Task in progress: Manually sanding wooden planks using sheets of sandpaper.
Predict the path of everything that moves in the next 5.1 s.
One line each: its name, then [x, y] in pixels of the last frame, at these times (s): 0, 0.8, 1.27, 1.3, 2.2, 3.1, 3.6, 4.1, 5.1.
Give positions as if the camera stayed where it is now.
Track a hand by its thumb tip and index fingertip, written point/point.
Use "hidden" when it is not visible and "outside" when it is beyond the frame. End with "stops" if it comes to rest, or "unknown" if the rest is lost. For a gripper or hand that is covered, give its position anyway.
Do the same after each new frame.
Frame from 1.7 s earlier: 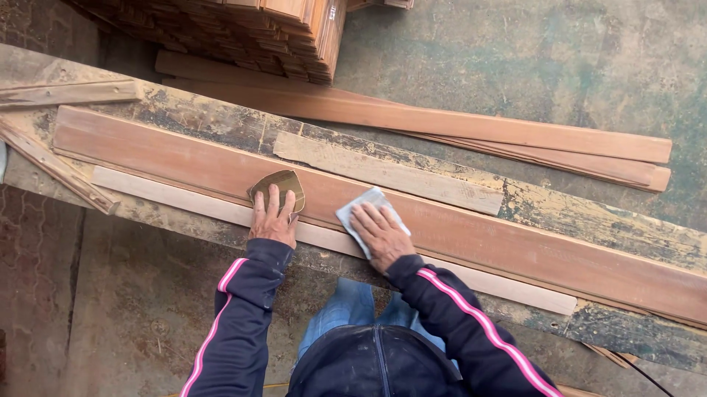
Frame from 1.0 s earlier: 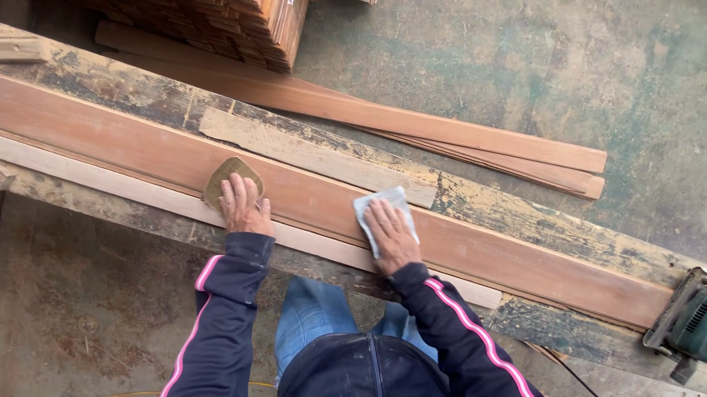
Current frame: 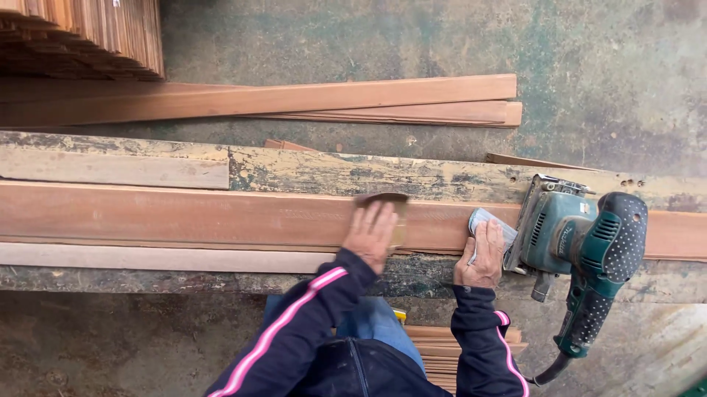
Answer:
brown sandpaper sheet: [381, 218] [256, 204] [256, 211] [235, 208] [438, 206] [311, 218] [242, 212] [201, 225] [146, 228]
pale blue sandpaper sheet: [492, 233] [503, 239] [500, 240] [500, 241] [503, 236] [504, 241] [423, 223] [467, 221] [384, 238]
left hand: [383, 244]/[391, 213] [285, 226]/[274, 198] [287, 235]/[292, 206] [269, 234]/[271, 205] [428, 230]/[443, 202] [323, 243]/[332, 213] [254, 236]/[257, 210] [236, 245]/[218, 219] [183, 242]/[160, 218]
right hand: [473, 238]/[484, 221] [480, 244]/[495, 227] [477, 243]/[490, 227] [477, 243]/[490, 228] [479, 241]/[494, 223] [481, 244]/[494, 228] [407, 236]/[410, 208] [444, 222]/[456, 206] [370, 253]/[361, 229]

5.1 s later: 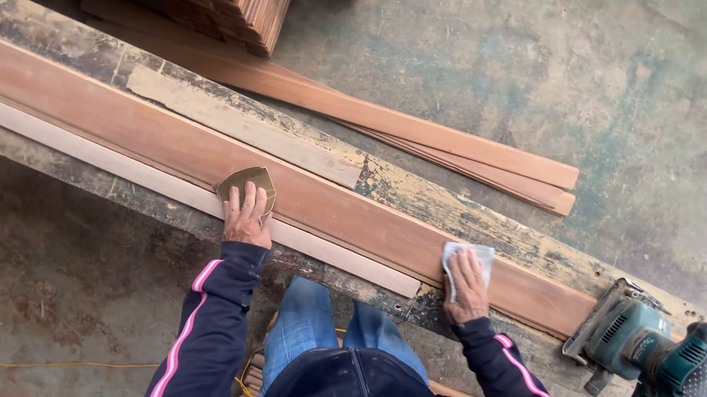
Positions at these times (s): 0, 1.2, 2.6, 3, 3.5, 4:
brown sandpaper sheet: [246, 194] [231, 189] [361, 236] [296, 220] [173, 175] [177, 179]
pale blue sandpaper sheet: [468, 269] [455, 273] [460, 274] [350, 232] [218, 181] [218, 178]
left hand: [272, 217]/[262, 189] [256, 213]/[248, 189] [366, 259]/[373, 231] [322, 233]/[305, 211] [198, 180]/[180, 166] [206, 182]/[182, 171]
right hand: [447, 279]/[451, 256] [437, 283]/[441, 259] [443, 289]/[446, 259] [344, 257]/[322, 232] [220, 213]/[194, 192] [223, 210]/[198, 193]

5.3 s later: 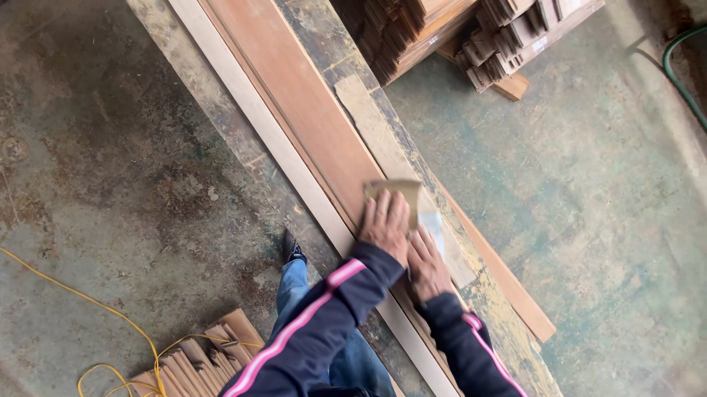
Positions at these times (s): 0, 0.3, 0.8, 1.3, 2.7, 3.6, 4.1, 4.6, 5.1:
brown sandpaper sheet: [392, 204] [478, 316] [361, 113] outside [381, 150] [411, 204] [404, 207] [451, 297] [402, 147]
pale blue sandpaper sheet: [425, 236] [492, 356] [399, 169] outside [409, 190] [444, 231] [438, 241] [479, 326] [467, 259]
left hand: [412, 231]/[405, 200] [475, 348]/[482, 315] [382, 143]/[372, 114] outside [386, 176]/[387, 147] [421, 235]/[420, 201] [420, 230]/[413, 204] [452, 319]/[457, 288] [413, 183]/[413, 150]
right hand: [413, 264]/[406, 241] [469, 372]/[473, 351] [375, 194]/[368, 162] [271, 17]/outside [381, 210]/[388, 186] [419, 257]/[420, 241] [417, 274]/[413, 238] [456, 344]/[456, 320] [454, 292]/[455, 249]

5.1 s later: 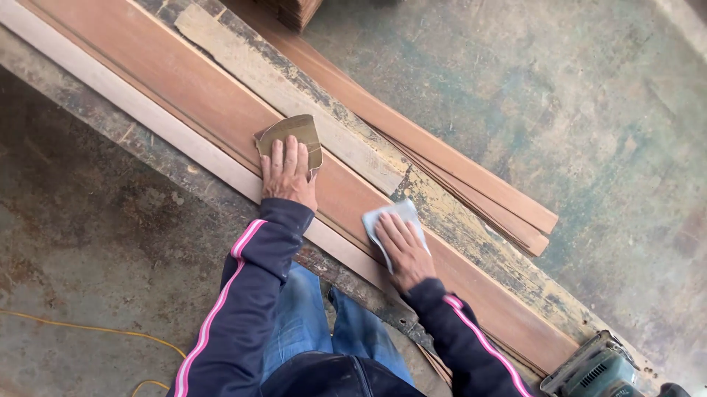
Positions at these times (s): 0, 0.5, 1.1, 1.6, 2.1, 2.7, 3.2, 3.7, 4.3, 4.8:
brown sandpaper sheet: [289, 144] [302, 131] [303, 130] [337, 165] [340, 176] [351, 193] [423, 225] [453, 261] [392, 219] [383, 199]
pale blue sandpaper sheet: [394, 229] [396, 212] [431, 264] [499, 314] [273, 198] [248, 75] [252, 76] [253, 75] [252, 80] [255, 74]
left hand: [316, 174]/[302, 142] [330, 192]/[314, 136] [335, 197]/[308, 134] [353, 213]/[331, 142] [272, 204]/[296, 184] [260, 116]/[256, 64] [262, 111]/[264, 66] stops
right hand: [393, 265]/[377, 224] [389, 245]/[384, 206] [416, 292]/[420, 253] [526, 319]/[522, 307] [335, 232]/[333, 210] [335, 212]/[341, 194] [414, 244]/[435, 219] [433, 266]/[449, 245] [377, 232]/[401, 215] [373, 210]/[392, 190]

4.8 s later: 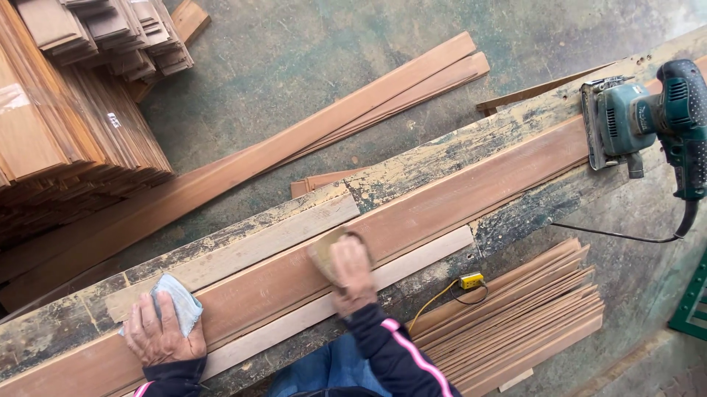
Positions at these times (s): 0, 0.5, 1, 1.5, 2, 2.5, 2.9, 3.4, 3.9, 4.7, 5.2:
brown sandpaper sheet: [337, 255] [315, 263] [424, 204] [457, 192] [476, 200] [477, 199] [556, 137] [544, 144] [546, 143] [354, 270] [345, 274]
pale blue sandpaper sheet: [169, 305] [170, 305] [274, 239] [268, 239] [264, 239] [264, 244] [259, 244] [263, 240] [267, 242] [266, 248] [262, 242]
left hand: [200, 311]/[162, 292] [202, 312]/[167, 293] [299, 251]/[271, 225] [290, 255]/[265, 228] [287, 252]/[259, 229] [285, 257]/[258, 233] [281, 257]/[253, 235] [289, 253]/[259, 231] stops
right hand: [342, 268]/[334, 245] [325, 276]/[314, 254] [424, 220]/[420, 194] [456, 201]/[456, 181] [471, 208]/[480, 188] [476, 211]/[477, 191] [538, 140]/[557, 129] [528, 146]/[542, 138] [523, 151]/[537, 140] [373, 266]/[367, 242] [350, 287]/[344, 264]

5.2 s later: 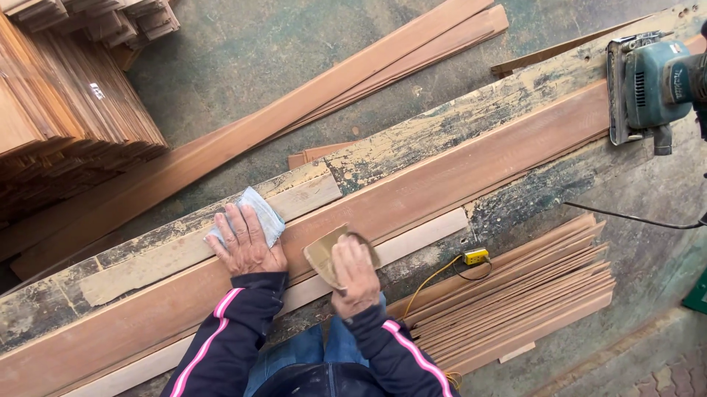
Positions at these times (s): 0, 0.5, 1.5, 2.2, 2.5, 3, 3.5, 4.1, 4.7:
brown sandpaper sheet: [339, 256] [324, 251] [388, 205] [490, 200] [523, 161] [515, 144] [548, 145] [486, 190] [359, 221]
pale blue sandpaper sheet: [250, 221] [250, 223] [246, 221] [225, 249] [227, 238] [242, 229] [241, 230] [159, 335] [155, 341]
left hand: [277, 236]/[245, 208] [274, 239]/[244, 209] [274, 239]/[244, 210] [226, 241]/[220, 230] [244, 246]/[222, 231] [266, 241]/[239, 217] [267, 242]/[239, 214] [166, 351]/[175, 311] [165, 356]/[168, 321]
right hand: [344, 270]/[337, 245] [330, 263]/[323, 239] [393, 221]/[389, 191] [494, 207]/[490, 191] [509, 170]/[526, 154] [500, 156]/[511, 129] [521, 157]/[530, 135] [454, 199]/[477, 186] [348, 232]/[351, 209]

